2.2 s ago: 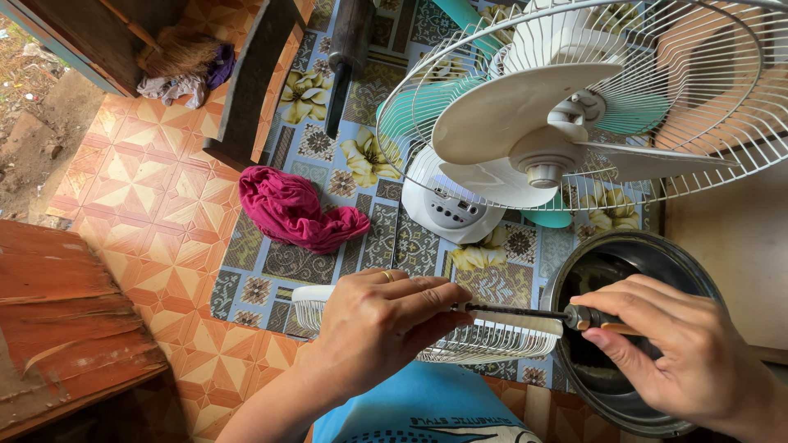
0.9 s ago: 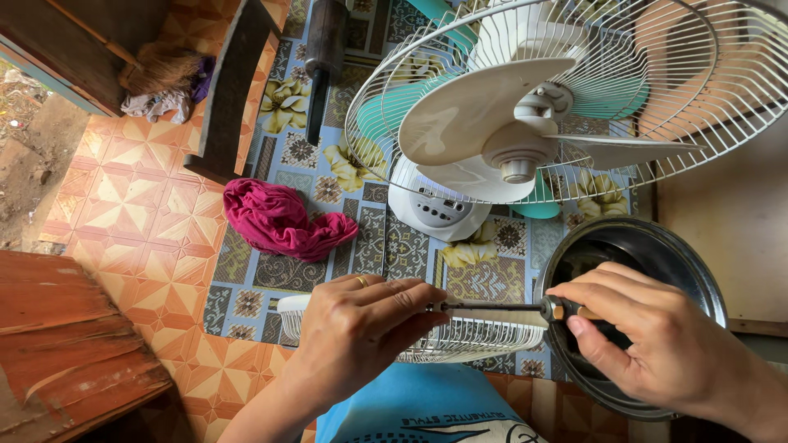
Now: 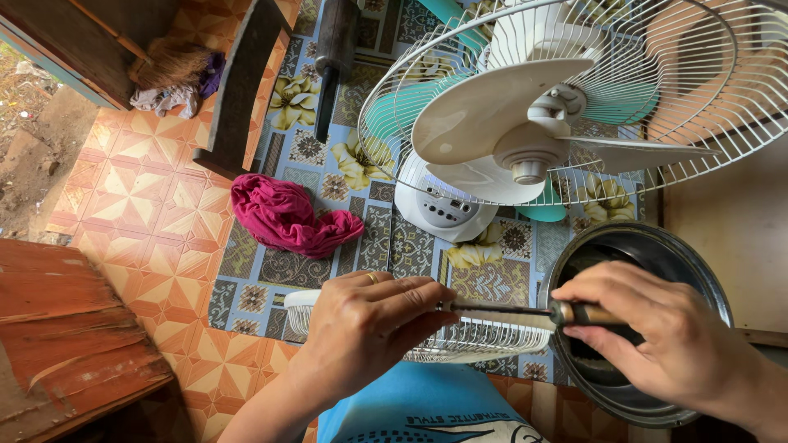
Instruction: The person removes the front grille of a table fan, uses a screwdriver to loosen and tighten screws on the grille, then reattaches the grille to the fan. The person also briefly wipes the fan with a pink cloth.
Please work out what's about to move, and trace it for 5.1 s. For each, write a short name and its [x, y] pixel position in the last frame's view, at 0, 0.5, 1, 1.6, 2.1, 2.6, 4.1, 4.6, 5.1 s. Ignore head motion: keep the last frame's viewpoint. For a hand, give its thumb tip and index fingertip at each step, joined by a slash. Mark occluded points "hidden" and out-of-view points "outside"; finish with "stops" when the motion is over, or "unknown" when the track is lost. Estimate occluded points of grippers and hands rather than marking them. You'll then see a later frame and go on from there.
screwdriver with black and orange handle: [554, 313] [554, 314] [556, 313] [559, 312] [559, 310] [559, 312] [559, 310] [573, 330] [568, 334]
left hand: [453, 321]/[447, 303] [452, 319]/[446, 300] [453, 320]/[446, 302] [457, 318]/[451, 300] [459, 320]/[452, 303] [456, 319]/[449, 301] [460, 318]/[453, 300] [441, 313]/[437, 293] [438, 311]/[434, 290]
right hand: [577, 333]/[566, 295] [578, 333]/[570, 300] [580, 335]/[569, 296] [581, 326]/[569, 292] [577, 332]/[572, 288] [575, 331]/[580, 298] [575, 320]/[578, 294] [526, 339]/[521, 307] [529, 330]/[518, 299]

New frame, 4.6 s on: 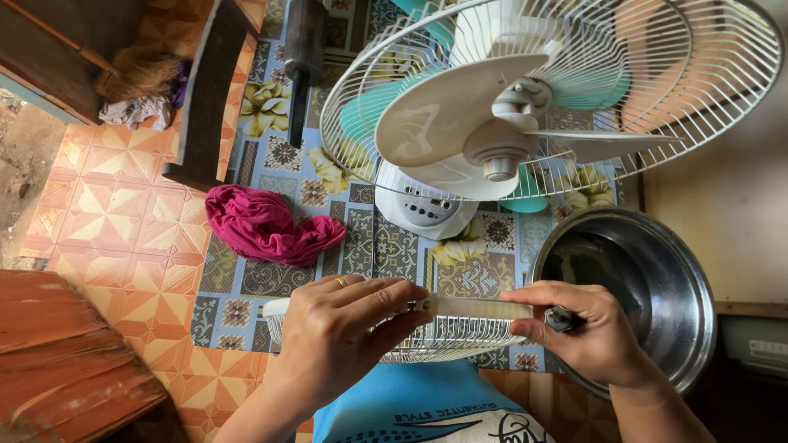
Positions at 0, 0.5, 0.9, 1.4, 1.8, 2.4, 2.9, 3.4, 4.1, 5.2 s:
white wire front fan grille: [412, 330] [412, 328] [406, 328] [414, 326] [406, 325] [398, 329] [401, 328] [396, 330] [361, 315] [403, 337]
screwdriver with black and orange handle: [558, 320] [553, 325] [556, 319] [546, 324] [536, 328] [538, 319] [534, 320] [526, 315] [494, 316] [451, 309]
left hand: [424, 315]/[418, 296] [421, 313]/[415, 293] [410, 313]/[402, 290] [400, 308]/[392, 286] [390, 304]/[382, 282] [388, 311]/[380, 285] [383, 310]/[373, 283] [383, 313]/[373, 285] [268, 273]/[254, 250] [407, 324]/[409, 296]
right hand: [513, 332]/[506, 301] [515, 324]/[502, 294] [519, 325]/[508, 298] [518, 326]/[512, 295] [514, 311]/[515, 289] [520, 329]/[509, 304] [513, 313]/[512, 293] [510, 321]/[506, 298] [476, 323]/[474, 300] [442, 318]/[437, 291]

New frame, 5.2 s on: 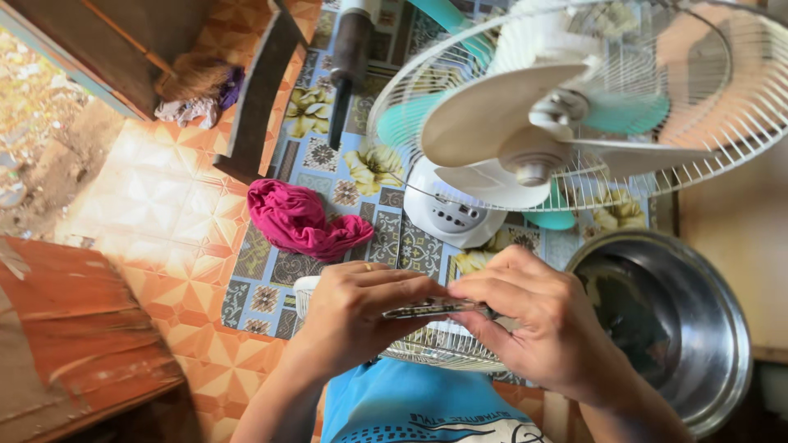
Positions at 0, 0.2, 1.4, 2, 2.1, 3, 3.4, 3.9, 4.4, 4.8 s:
screwdriver with black and orange handle: [474, 309] [494, 312] [513, 311] [504, 316] [503, 314] [504, 312] [498, 314] stops
left hand: [430, 321]/[434, 293] [446, 320]/[450, 293] [444, 310]/[442, 290] [443, 320]/[438, 300] [444, 318]/[439, 298] [445, 312]/[435, 298] [429, 313]/[432, 292] [428, 306]/[422, 283] [425, 312]/[422, 289] [434, 314]/[432, 297]
right hand: [464, 317]/[462, 290] [474, 313]/[469, 290] [482, 309]/[470, 292] [459, 317]/[459, 285] [457, 317]/[458, 288] stops

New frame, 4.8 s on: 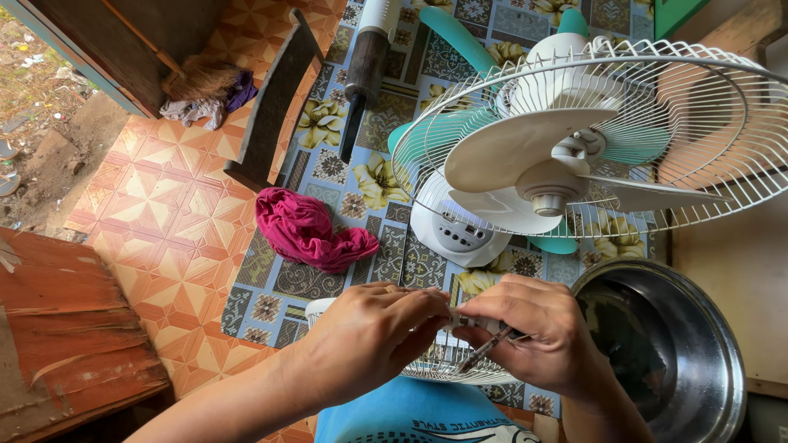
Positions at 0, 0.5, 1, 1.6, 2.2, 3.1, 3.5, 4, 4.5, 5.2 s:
screwdriver with black and orange handle: [504, 333] [512, 338] [519, 335] [529, 326] [585, 351] [566, 342] [564, 348] [564, 343] stops
left hand: [442, 335]/[441, 318] [439, 343]/[439, 314] [441, 344]/[436, 319] [438, 343]/[448, 317] [436, 342]/[441, 307] [422, 332]/[428, 314] [422, 336]/[425, 315] [427, 339]/[429, 310] [421, 340]/[429, 320] [434, 341]/[443, 312]
right hand: [463, 335]/[467, 309] [463, 346]/[472, 313] [477, 344]/[480, 315] [510, 339]/[502, 310] [596, 370]/[584, 331] [580, 367]/[577, 320] [591, 369]/[587, 331] [581, 365]/[582, 334] [582, 352]/[574, 324] [582, 361]/[577, 326]

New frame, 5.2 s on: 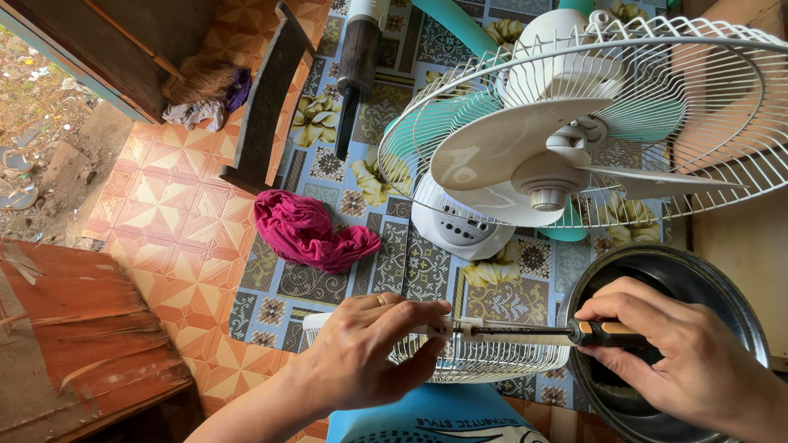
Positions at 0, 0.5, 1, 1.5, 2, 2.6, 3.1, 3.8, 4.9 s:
left hand: [435, 343]/[442, 314] [435, 343]/[438, 328] [430, 344]/[440, 330] [425, 346]/[438, 317] [433, 342]/[437, 326] [434, 344]/[437, 329] [437, 343]/[436, 325] [426, 350]/[443, 316] [434, 347]/[439, 332]

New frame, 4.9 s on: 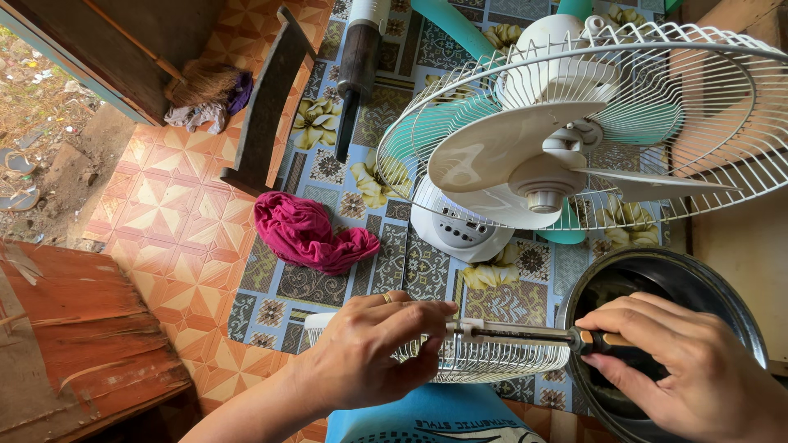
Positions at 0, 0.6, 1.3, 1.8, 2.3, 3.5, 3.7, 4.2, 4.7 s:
white wire front fan grille: [440, 351] [441, 353] [443, 355] [445, 349] [439, 340] [444, 309] [453, 310] [454, 297] [460, 304]
screwdriver with black and orange handle: [576, 340] [579, 340] [577, 332] [610, 320] [581, 344] [587, 297] [604, 289] [622, 296] [600, 276]
left hand: [432, 348]/[437, 334] [436, 348]/[438, 338] [452, 353]/[458, 322] [440, 341]/[442, 323] [428, 326]/[431, 302] [424, 285]/[438, 264] [432, 282]/[458, 258] [393, 290]/[382, 250] [389, 293]/[372, 272]
right hand: [595, 360]/[591, 322] [599, 361]/[593, 326] [593, 351]/[590, 313] [582, 365]/[588, 314] [554, 347]/[556, 322] [574, 317]/[580, 292] [585, 313]/[588, 296] [601, 317]/[602, 299] [590, 294]/[586, 275]

